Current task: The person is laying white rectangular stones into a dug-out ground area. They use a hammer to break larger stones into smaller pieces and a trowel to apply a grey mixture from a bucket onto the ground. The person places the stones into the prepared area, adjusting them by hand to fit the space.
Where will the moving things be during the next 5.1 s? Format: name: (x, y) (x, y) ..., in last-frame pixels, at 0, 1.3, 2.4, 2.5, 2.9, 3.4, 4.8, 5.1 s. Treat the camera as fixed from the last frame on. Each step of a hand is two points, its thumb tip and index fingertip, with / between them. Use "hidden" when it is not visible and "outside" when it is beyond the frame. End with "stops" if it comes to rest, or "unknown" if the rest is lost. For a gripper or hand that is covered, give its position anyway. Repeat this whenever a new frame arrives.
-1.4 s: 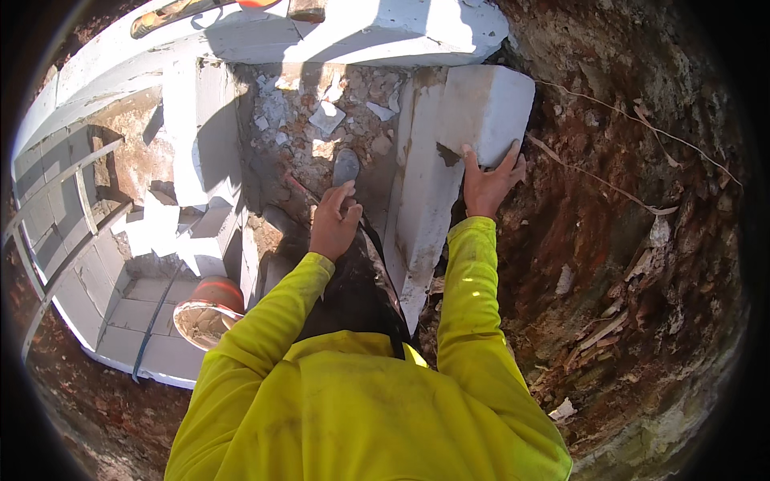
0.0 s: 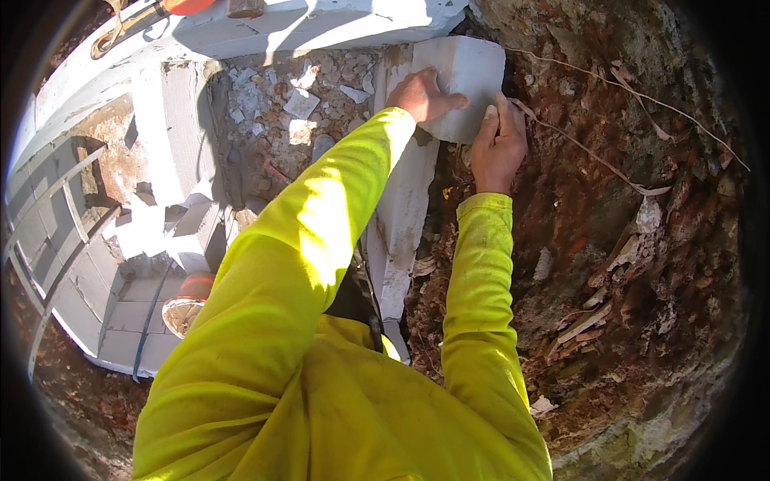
left hand: (462, 104)/(432, 83) (447, 135)/(422, 104) (268, 205)/(251, 191) (265, 208)/(248, 193) (216, 253)/(196, 233) (212, 347)/(203, 340) (269, 365)/(269, 366) (267, 379)/(270, 380)
right hand: (480, 115)/(489, 101) (462, 113)/(468, 97) (451, 100)/(467, 93) (450, 100)/(467, 93) (457, 93)/(471, 86) (349, 125)/(342, 104) (364, 213)/(358, 190) (337, 210)/(331, 187)

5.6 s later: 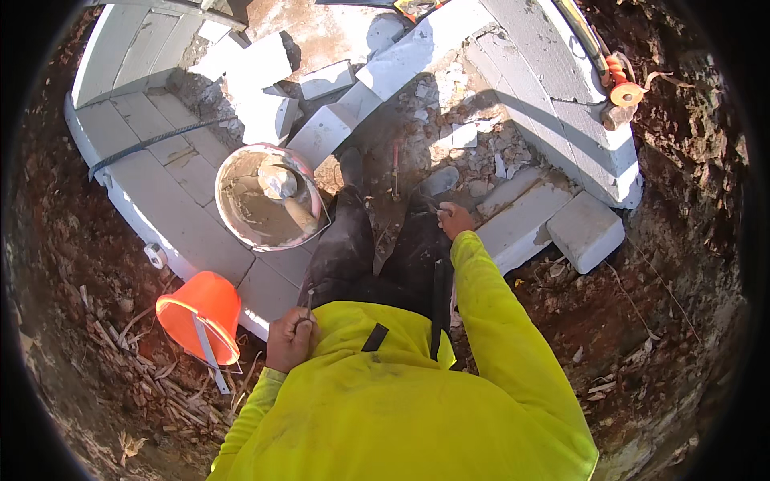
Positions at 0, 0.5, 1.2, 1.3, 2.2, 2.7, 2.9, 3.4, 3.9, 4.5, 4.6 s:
red claw hammer with yellow and black grip: (396, 171) (393, 158) (516, 205) (549, 222) (517, 302) (484, 261) (502, 239) (531, 237) (538, 232) (533, 238) (535, 238)
long metal nail: (309, 303) (362, 286) (446, 257) (491, 258) hidden hidden hidden hidden hidden hidden hidden
left hand: (302, 324)/(307, 325) (311, 317)/(317, 321) (429, 267)/(434, 261) (475, 258)/(479, 253) (551, 262)/(561, 273) (553, 256)/(549, 257) (560, 245)/(555, 244) (554, 239)/(551, 236) (554, 239)/(550, 236) (557, 250)/(550, 262) (559, 250)/(552, 268)
right hand: (438, 212)/(441, 204) (384, 178)/(396, 171) (504, 232)/(496, 223) (533, 253)/(526, 244) (529, 291)/(520, 294) (498, 263)/(486, 264) (514, 241)/(502, 240) (536, 241)/(531, 238) (544, 237)/(535, 229) (541, 242)/(533, 236) (542, 242)/(534, 235)

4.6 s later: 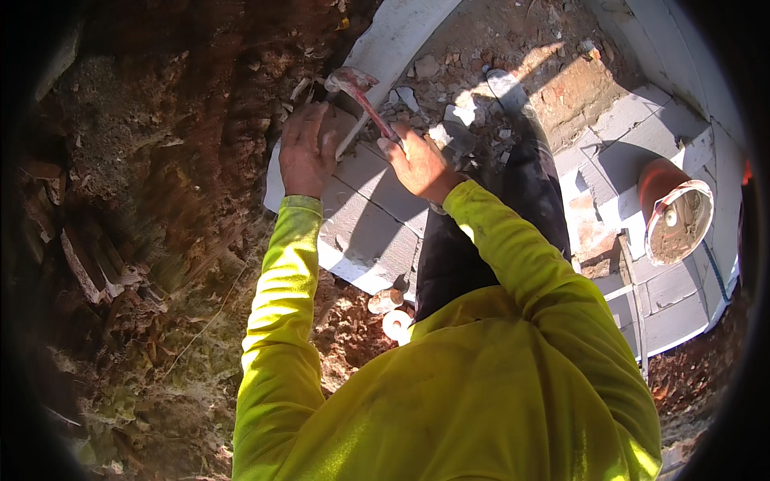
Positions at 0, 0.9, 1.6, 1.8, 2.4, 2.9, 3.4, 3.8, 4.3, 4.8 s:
red claw hammer with yellow and black grip: (379, 120) (370, 116) (377, 124) (364, 126) (364, 123) (368, 122) (653, 207) (710, 290) (736, 253) (742, 250)
left hand: (336, 135)/(323, 104) (327, 171)/(301, 141) unknown
right hand: (385, 146)/(388, 130) (378, 143)/(389, 130) (374, 151)/(384, 139) (372, 149)/(382, 140) (370, 149)/(380, 138) (379, 141)/(387, 137) (630, 227)/(637, 213) (686, 292)/(704, 291) (731, 244)/(729, 242) (731, 217)/(732, 229)

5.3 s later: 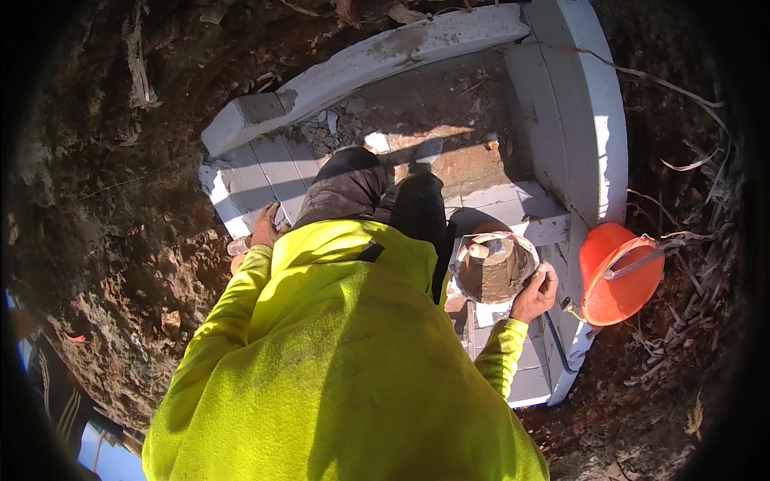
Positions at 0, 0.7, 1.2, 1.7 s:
left hand: (285, 227)/(276, 202) (296, 219)/(290, 212) (340, 204)/(337, 206) (375, 193)/(375, 200)
right hand: (543, 268)/(542, 265) (431, 156)/(440, 145) (335, 116)/(338, 106) (355, 123)/(349, 112)

